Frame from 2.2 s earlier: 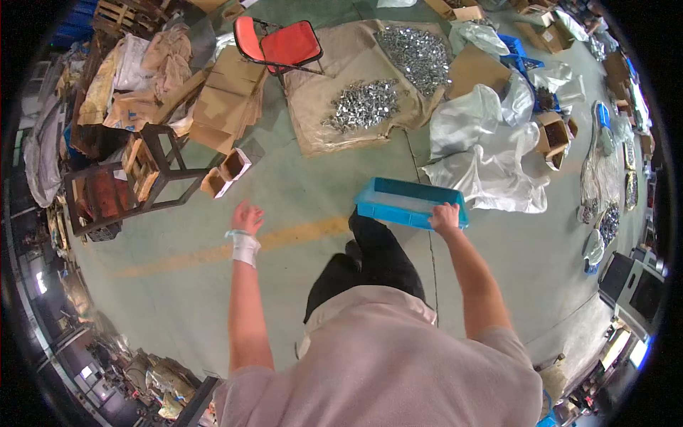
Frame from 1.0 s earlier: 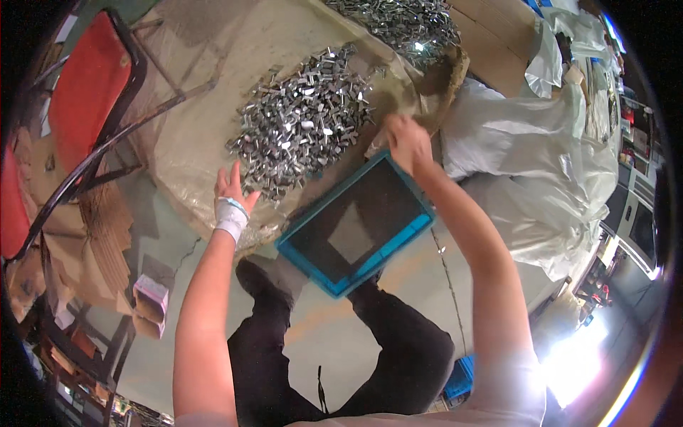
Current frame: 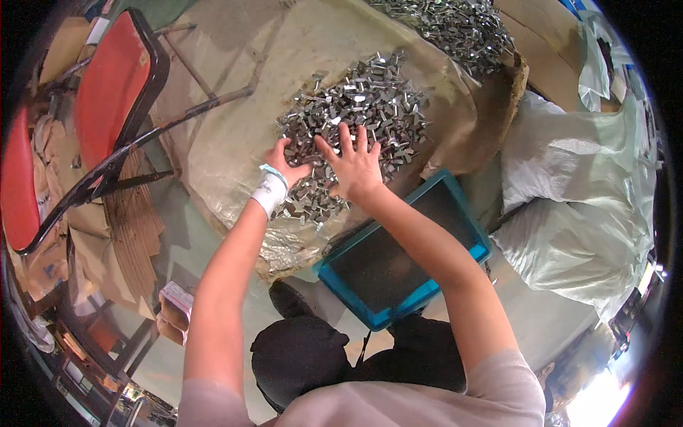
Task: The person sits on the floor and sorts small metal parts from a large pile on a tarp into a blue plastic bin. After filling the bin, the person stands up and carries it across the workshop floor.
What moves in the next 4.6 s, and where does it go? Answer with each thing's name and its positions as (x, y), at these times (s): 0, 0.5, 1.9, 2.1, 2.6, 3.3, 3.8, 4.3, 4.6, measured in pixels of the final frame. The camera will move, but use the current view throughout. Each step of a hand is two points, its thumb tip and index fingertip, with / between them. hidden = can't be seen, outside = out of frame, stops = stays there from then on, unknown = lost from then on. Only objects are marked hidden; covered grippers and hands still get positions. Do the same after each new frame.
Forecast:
handful of small metal parts: (315, 152) (308, 158) (367, 223) (387, 256) (390, 256) hidden hidden hidden hidden
handful of small metal parts: hidden hidden hidden hidden (318, 195) (312, 192) (299, 187) (385, 260) (388, 261)
left hand: (308, 168)/(287, 140) (320, 161)/(297, 144) (369, 225)/(365, 211) (390, 265)/(387, 244) (303, 220)/(303, 173) (318, 201)/(304, 183) (294, 193)/(294, 182) (383, 274)/(382, 247) (289, 243)/(282, 204)
right hand: (336, 186)/(321, 137) (324, 185)/(319, 135) (366, 239)/(367, 208) (390, 267)/(386, 242) (349, 202)/(320, 171) (321, 211)/(313, 180) (295, 204)/(295, 181) (391, 269)/(388, 244) (376, 213)/(368, 175)

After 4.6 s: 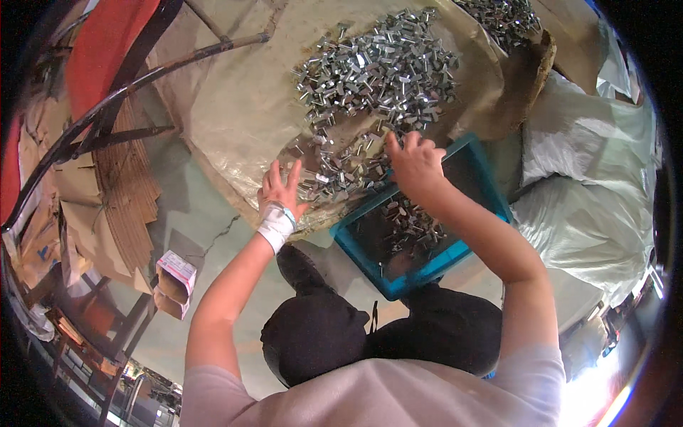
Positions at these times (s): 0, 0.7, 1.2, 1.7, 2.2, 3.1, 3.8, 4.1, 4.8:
handful of small metal parts: hidden (328, 163) (332, 157) (321, 176) (371, 204) hidden hidden hidden hidden
handful of small metal parts: hidden hidden hidden hidden hidden (339, 186) (320, 179) (322, 182) (398, 231)
left hand: (301, 204)/(295, 160) (326, 182)/(305, 150) (326, 174)/(312, 159) (318, 165)/(327, 165) (353, 195)/(362, 192) (330, 207)/(323, 177) (326, 190)/(311, 170) (322, 189)/(319, 176) (381, 248)/(390, 224)
right hand: (398, 173)/(392, 131) (362, 173)/(353, 131) (343, 170)/(348, 134) (333, 181)/(322, 155) (368, 216)/(367, 190) (358, 192)/(359, 166) (337, 181)/(328, 151) (331, 186)/(323, 162) (412, 228)/(401, 210)

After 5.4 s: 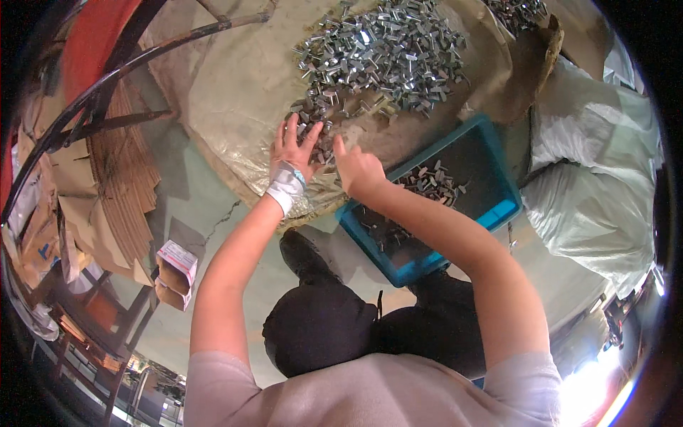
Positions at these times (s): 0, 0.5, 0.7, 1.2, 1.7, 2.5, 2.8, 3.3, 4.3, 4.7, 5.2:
handful of small metal parts: (321, 139) (317, 128) (310, 123) (334, 143) (428, 194) hidden hidden hidden hidden hidden hidden
handful of small metal parts: hidden hidden hidden hidden hidden (357, 68) (349, 76) (348, 93) hidden hidden hidden
left hand: (315, 163)/(321, 122) (302, 149)/(306, 104) (307, 138)/(303, 110) (338, 154)/(342, 146) (382, 142)/(380, 108) (355, 96)/(344, 48) (349, 95)/(337, 56) (346, 113)/(345, 81) (359, 137)/(346, 85) (357, 129)/(348, 83) (358, 130)/(364, 107)
right hand: (347, 168)/(343, 140) (345, 153)/(332, 111) (323, 141)/(325, 108) (336, 162)/(335, 135) (413, 103)/(410, 74) (365, 91)/(365, 48) (369, 97)/(356, 54) (348, 116)/(355, 81) (389, 138)/(398, 86) (388, 133)/(389, 81) (364, 141)/(374, 101)

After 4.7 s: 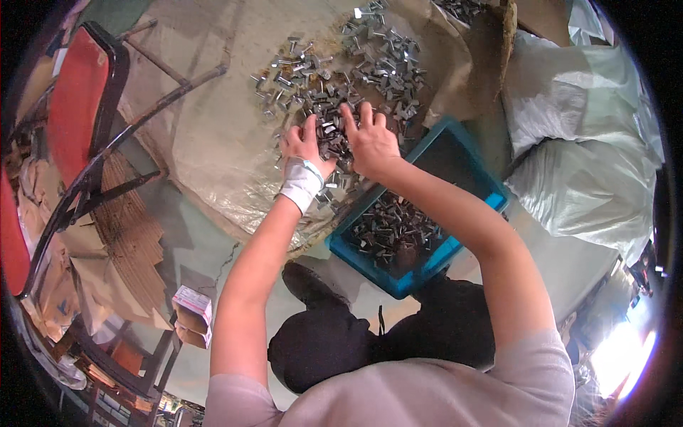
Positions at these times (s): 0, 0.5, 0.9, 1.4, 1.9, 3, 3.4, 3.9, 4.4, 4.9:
handful of small metal parts: (333, 140) (330, 152) (357, 184) hidden hidden hidden hidden hidden hidden hidden
handful of small metal parts: hidden hidden hidden hidden hidden hidden hidden (325, 132) (314, 125) (329, 140)
left hand: (330, 159)/(312, 118) (330, 161)/(332, 137) (346, 200)/(350, 176) (330, 137)/(326, 99) (293, 129)/(277, 72) (305, 155)/(288, 117) (334, 129)/(325, 79) (314, 157)/(299, 108) (318, 135)/(307, 114) (316, 128)/(321, 129)
right hand: (360, 157)/(349, 108) (339, 170)/(340, 130) (361, 198)/(356, 168) (389, 70)/(398, 44) (358, 51)/(356, 27) (348, 111)/(332, 93) (335, 112)/(340, 80) (357, 145)/(339, 95) (322, 152)/(327, 119) (325, 160)/(328, 130)

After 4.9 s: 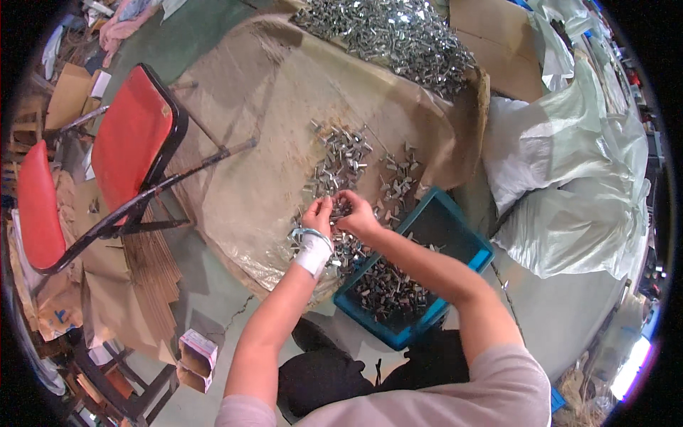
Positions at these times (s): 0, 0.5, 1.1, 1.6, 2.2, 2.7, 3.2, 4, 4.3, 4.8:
handful of small metal parts: (338, 210) (405, 265) hidden hidden hidden hidden hidden hidden hidden hidden
handful of small metal parts: hidden hidden hidden (333, 208) (327, 205) (316, 217) (389, 296) hidden hidden hidden
left hand: (328, 200)/(331, 201) (397, 277)/(395, 251) (309, 153)/(318, 127) (320, 209)/(327, 186) (322, 219)/(319, 192) (321, 222)/(319, 208) (381, 303)/(383, 278) (318, 257)/(308, 233) (315, 252)/(311, 233) (318, 251)/(315, 235)
right hand: (334, 227)/(337, 202) (403, 254)/(397, 237) (340, 216)/(326, 200) (342, 220)/(335, 190) (340, 221)/(337, 187) (325, 232)/(324, 207) (395, 288)/(383, 271) (336, 262)/(323, 226) (327, 263)/(324, 231) (328, 260)/(326, 230)

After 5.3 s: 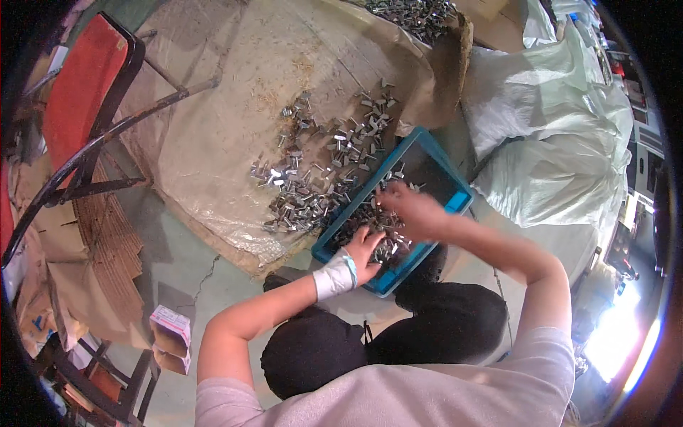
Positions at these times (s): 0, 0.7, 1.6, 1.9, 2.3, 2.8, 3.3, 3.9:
handful of small metal parts: hidden hidden (289, 178) (299, 177) (375, 225) hidden hidden hidden
handful of small metal parts: hidden hidden hidden hidden hidden hidden (310, 167) (294, 162)
left hand: (378, 258)/(379, 224) (287, 210)/(269, 168) (293, 179)/(288, 170) (301, 178)/(304, 175) (340, 208)/(342, 190) (294, 137)/(294, 120) (300, 196)/(291, 159) (301, 171)/(287, 157)
right hand: (396, 223)/(384, 196) (360, 177)/(345, 140) (298, 189)/(293, 165) (304, 189)/(302, 171) (387, 194)/(378, 177) (315, 121)/(306, 102) (334, 170)/(319, 146) (308, 182)/(297, 142)

